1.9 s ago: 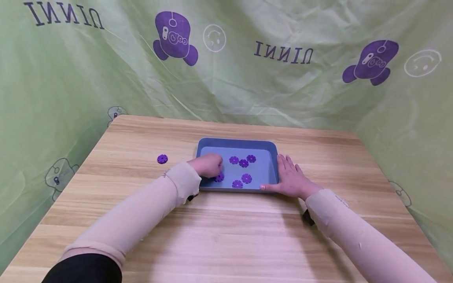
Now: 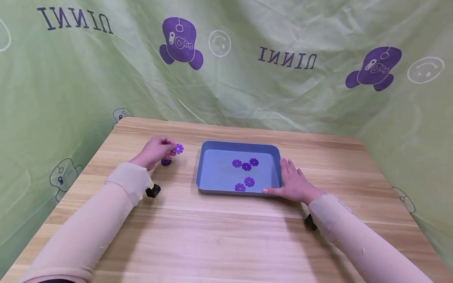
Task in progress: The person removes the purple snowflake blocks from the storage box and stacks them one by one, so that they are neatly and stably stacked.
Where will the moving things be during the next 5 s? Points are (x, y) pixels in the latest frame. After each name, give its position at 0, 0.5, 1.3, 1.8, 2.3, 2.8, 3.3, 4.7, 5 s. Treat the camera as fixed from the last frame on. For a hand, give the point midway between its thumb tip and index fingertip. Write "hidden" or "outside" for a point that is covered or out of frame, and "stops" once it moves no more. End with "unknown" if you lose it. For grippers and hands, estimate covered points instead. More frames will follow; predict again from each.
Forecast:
purple snowflake block: (178, 149) (164, 151) (162, 159) (163, 159) stops
left hand: (174, 147) (160, 150) (157, 159) (158, 158) (159, 159) (159, 159) (159, 159) (183, 139) (200, 137)

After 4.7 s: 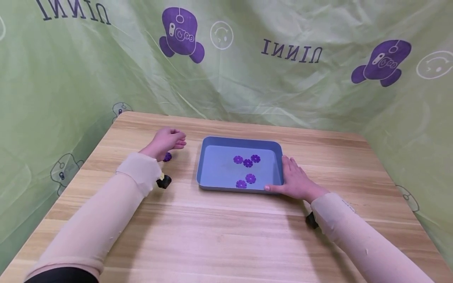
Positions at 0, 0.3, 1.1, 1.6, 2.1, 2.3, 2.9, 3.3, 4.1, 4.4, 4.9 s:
purple snowflake block: (238, 160) (238, 160) (238, 160) (238, 160) (239, 160) (239, 160) (240, 160) (238, 159) (227, 145) (219, 142) (202, 138)
left hand: (183, 135) (201, 133) (234, 143) (240, 153) (242, 158) (243, 160) (238, 160) (237, 159) (226, 145) (217, 141) (199, 136)

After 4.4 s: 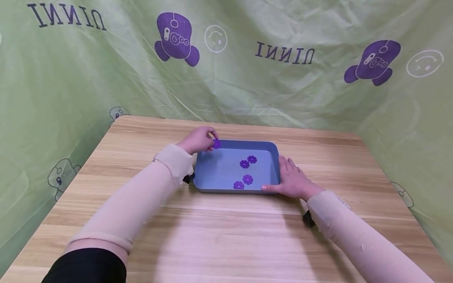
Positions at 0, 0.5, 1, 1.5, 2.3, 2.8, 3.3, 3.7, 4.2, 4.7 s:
purple snowflake block: (216, 144) (199, 140) (180, 139) (166, 142) (158, 153) (160, 156) (161, 157) stops
left hand: (214, 142) (196, 138) (176, 138) (161, 140) (154, 153) (154, 155) (155, 157) (156, 157) (163, 159) (166, 160)

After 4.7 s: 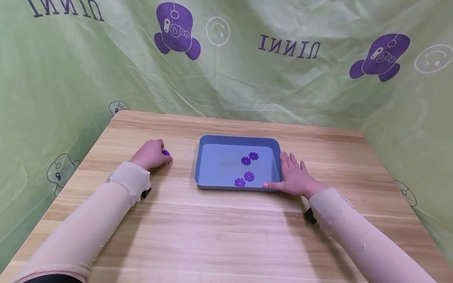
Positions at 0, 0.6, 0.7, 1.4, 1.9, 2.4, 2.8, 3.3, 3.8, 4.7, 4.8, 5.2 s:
purple snowflake block: (240, 182) (240, 182) (240, 182) (240, 182) (240, 182) (240, 182) (240, 182) (240, 182) (240, 182) (240, 181) (239, 181) (236, 173)
left hand: (166, 156) (165, 154) (166, 154) (166, 155) (161, 139) (184, 134) (209, 135) (234, 150) (243, 180) (239, 181) stops

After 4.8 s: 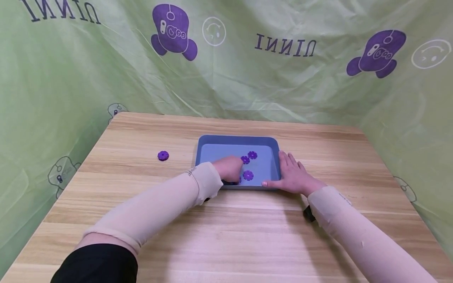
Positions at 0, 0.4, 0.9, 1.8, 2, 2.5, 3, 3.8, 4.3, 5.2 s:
purple snowflake block: (238, 180) (235, 173) (231, 163) (201, 143) (193, 139) (171, 138) (158, 146) (159, 153) stops
left hand: (237, 179) (238, 180) (229, 163) (197, 140) (189, 137) (166, 138) (153, 146) (153, 153) stops

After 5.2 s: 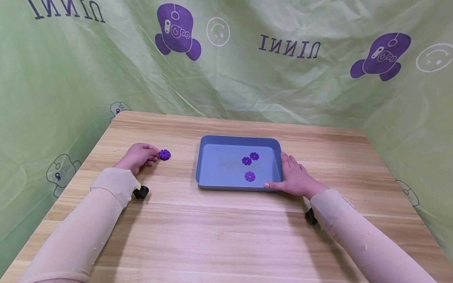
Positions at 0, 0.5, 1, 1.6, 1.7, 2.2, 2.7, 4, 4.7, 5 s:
purple snowflake block: (250, 176) (250, 176) (250, 176) (250, 176) (250, 176) (250, 176) (250, 176) (240, 162) (221, 148) (211, 145)
left hand: (158, 153) (158, 153) (166, 135) (209, 131) (215, 132) (239, 146) (253, 168) (239, 162) (218, 145) (207, 144)

